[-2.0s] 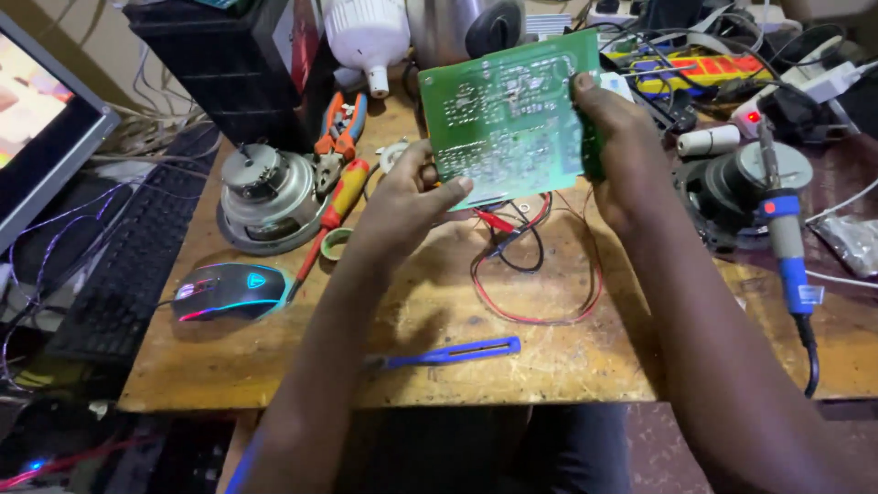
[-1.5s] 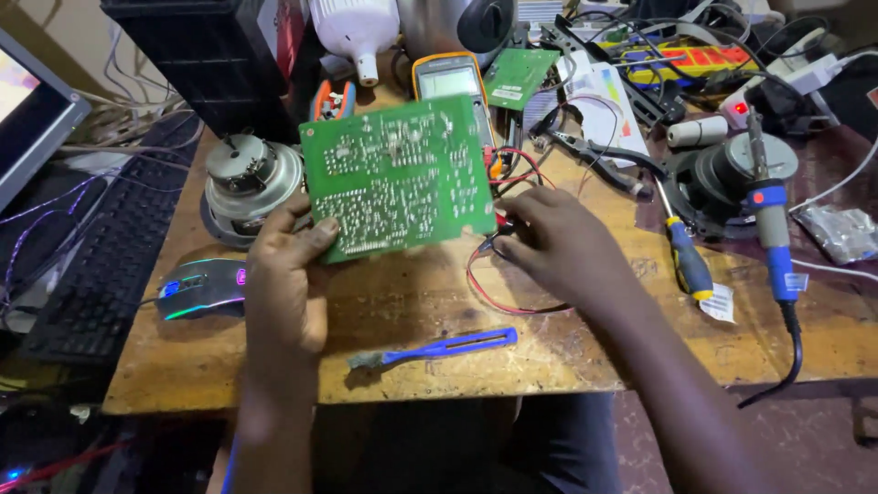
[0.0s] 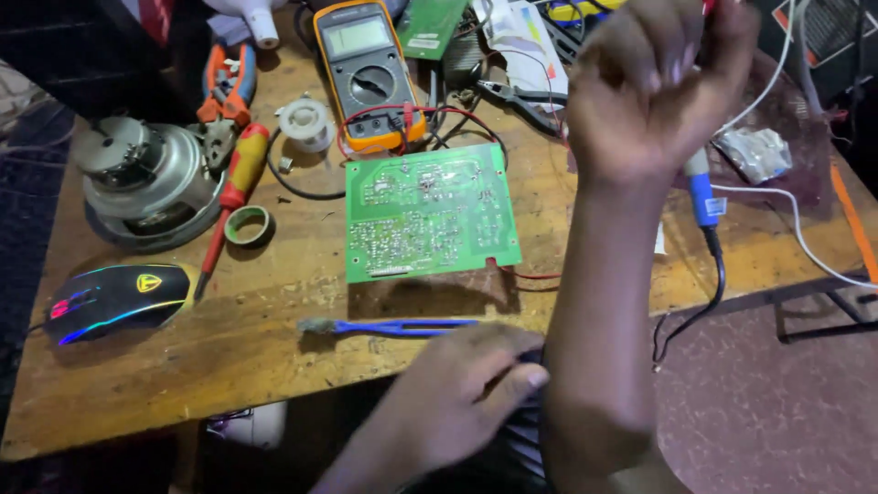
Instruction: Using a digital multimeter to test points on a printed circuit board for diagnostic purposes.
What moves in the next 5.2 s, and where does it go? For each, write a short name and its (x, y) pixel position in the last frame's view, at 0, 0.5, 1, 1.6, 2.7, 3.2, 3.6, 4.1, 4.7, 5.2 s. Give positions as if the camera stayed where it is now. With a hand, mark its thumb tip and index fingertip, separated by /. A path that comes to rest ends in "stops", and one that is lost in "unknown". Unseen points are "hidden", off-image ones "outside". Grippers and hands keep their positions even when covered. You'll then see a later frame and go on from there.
large green circuit board: (431, 213) (431, 213) (431, 213) (431, 213) (431, 213) (431, 213) (445, 202) stops
red multimeter probe: (708, 7) hidden hidden (512, 168) (526, 178) (523, 176) (539, 167) (534, 174) (533, 168) (534, 177)
blue cleaning brush: (391, 328) (391, 328) (391, 328) (391, 328) (372, 328) (267, 325) (216, 337) stops
left hand: (537, 368)/(541, 342) (557, 387)/(604, 364) (567, 343)/(577, 279) (285, 242)/(292, 224) (352, 323)/(358, 318) (281, 278)/(286, 259) (360, 273)/(365, 233) (374, 276)/(363, 237) (285, 237)/(279, 217) (290, 228)/(289, 219)
right hand: (735, 5)/(717, 49) outside outside (494, 184)/(495, 179) (530, 172)/(532, 161) (531, 171)/(529, 159) (526, 178)/(533, 182) (532, 172)/(532, 160) (539, 174)/(526, 164) (539, 170)/(529, 162)

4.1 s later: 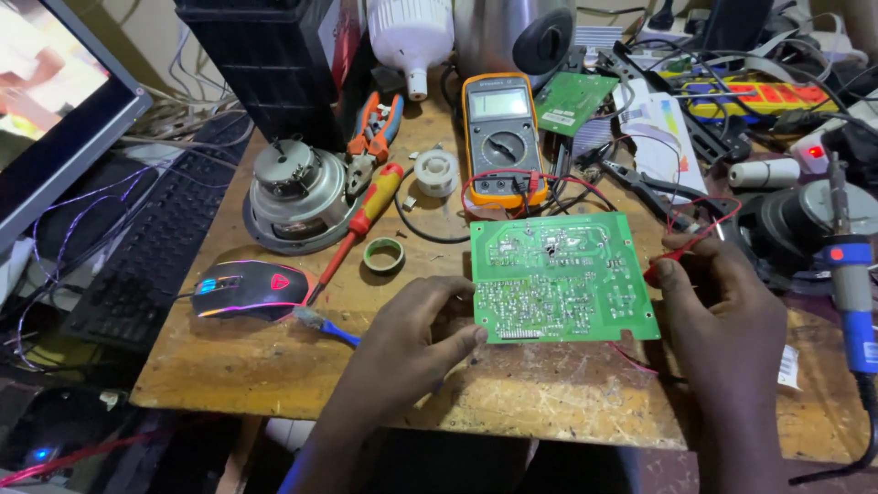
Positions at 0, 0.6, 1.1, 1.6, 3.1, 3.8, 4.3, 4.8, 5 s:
large green circuit board: (560, 277) (558, 277) (558, 277) (581, 243) (500, 316) (537, 341) (597, 314) (583, 317) (590, 311)
red multimeter probe: (657, 268) (663, 263) (662, 273) (697, 264) hidden hidden hidden hidden hidden
black multimeter probe: hidden hidden hidden hidden (621, 306) hidden hidden hidden (571, 169)
left hand: (481, 333)/(476, 292) (406, 275)/(404, 255) (414, 269)/(414, 260) (515, 307)/(487, 216) (454, 295)/(459, 278) (501, 314)/(512, 304) (555, 294)/(550, 301) (514, 280)/(519, 266) (487, 271)/(494, 248)
right hand: (661, 268)/(663, 256) (673, 274)/(661, 261) (675, 271)/(665, 260) (680, 272)/(689, 257) (676, 177)/(660, 135) (595, 163)/(601, 126) (641, 139)/(633, 126) (549, 207)/(547, 167) (564, 194)/(562, 168)

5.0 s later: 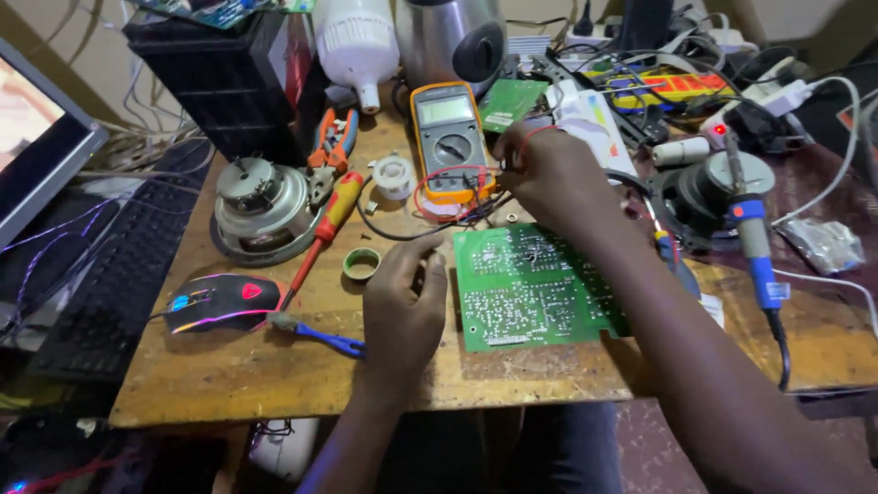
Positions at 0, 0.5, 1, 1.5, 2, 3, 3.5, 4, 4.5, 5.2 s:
red multimeter probe: hidden (551, 263) (594, 311) (575, 310) (548, 274) (534, 270) (527, 279) (523, 277) (513, 270) (522, 279)
black multimeter probe: (503, 162) (492, 252) (456, 282) (456, 289) (466, 270) (466, 278) stops
left hand: (440, 257)/(445, 238) (500, 275)/(490, 254) (444, 271)/(445, 273) (472, 301)/(467, 292) (485, 279)/(477, 271) stops
right hand: (504, 186)/(500, 163) (506, 271)/(496, 243) (609, 256)/(556, 264) (572, 270)/(560, 278) (531, 279)/(533, 265) (532, 274)/(521, 259) (523, 286)/(513, 270) stops

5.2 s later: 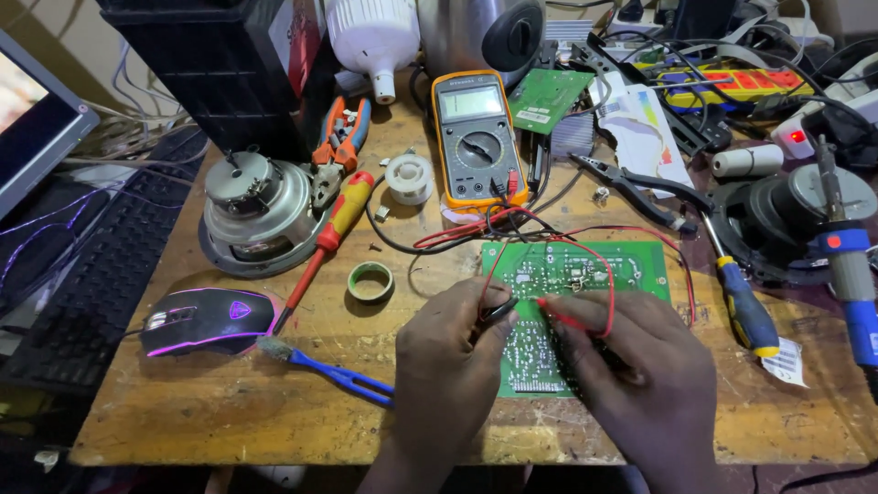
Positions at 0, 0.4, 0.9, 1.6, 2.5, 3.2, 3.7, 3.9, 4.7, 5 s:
red multimeter probe: (564, 317) (560, 319) (566, 314) (579, 320) (568, 322) (578, 330) stops
black multimeter probe: (497, 312) (497, 316) (498, 316) (497, 325) (501, 332) (484, 332) stops
left hand: (511, 316)/(505, 298) (513, 319)/(509, 296) (513, 319)/(510, 298) (512, 330)/(512, 295) (520, 340)/(514, 326) (505, 336)/(509, 317) stops
right hand: (564, 325)/(553, 302) (561, 327)/(547, 303) (571, 325)/(553, 306) (581, 325)/(564, 311) (577, 333)/(566, 316) (580, 334)/(566, 327) stops

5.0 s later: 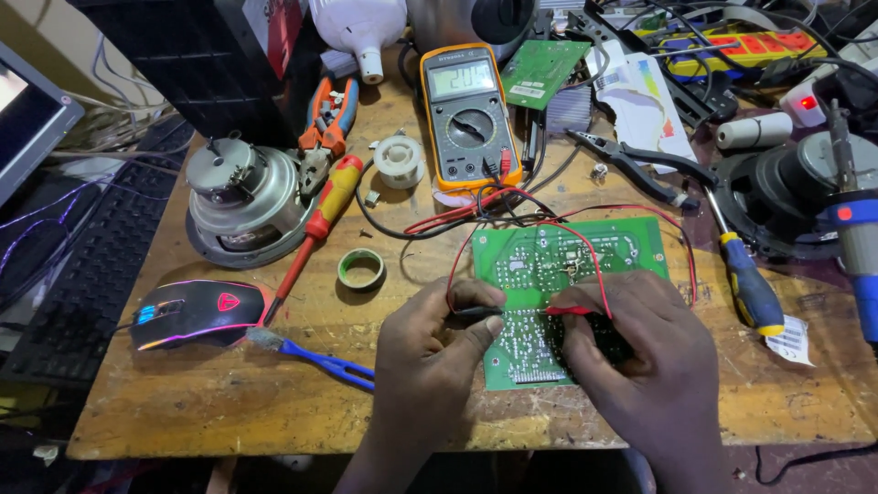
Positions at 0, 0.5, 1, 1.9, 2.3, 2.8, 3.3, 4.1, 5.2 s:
black multimeter probe: (475, 314) (477, 314) (471, 310) (477, 313) (478, 314) (483, 316) (483, 316) (494, 316) (488, 320)

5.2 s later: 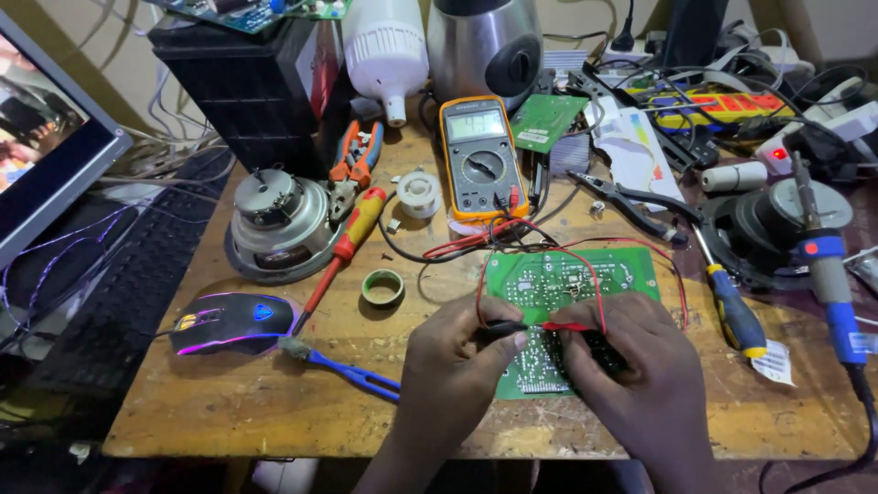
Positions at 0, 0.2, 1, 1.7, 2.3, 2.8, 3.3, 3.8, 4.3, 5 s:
red multimeter probe: (567, 327) (572, 330) (583, 330) (574, 289) (573, 288) (585, 292) (574, 288) (571, 291) (565, 293) (563, 292)
black multimeter probe: (499, 331) (507, 332) (517, 325) (525, 305) (517, 298) (512, 291) stops
left hand: (520, 338)/(517, 326) (528, 340)/(524, 331) (530, 340)/(529, 332) (538, 313)/(533, 303) (528, 303)/(522, 293) (519, 295)/(519, 283) (520, 293)/(522, 272) (519, 296)/(521, 280) (511, 294)/(515, 282) (511, 296)/(519, 286)
right hand: (570, 338)/(558, 325) (571, 337)/(560, 329) (575, 337)/(565, 330) (569, 292)/(563, 286) (563, 292)/(563, 284) (585, 297)/(573, 288) (570, 293)/(564, 284) (565, 297)/(560, 286) stops

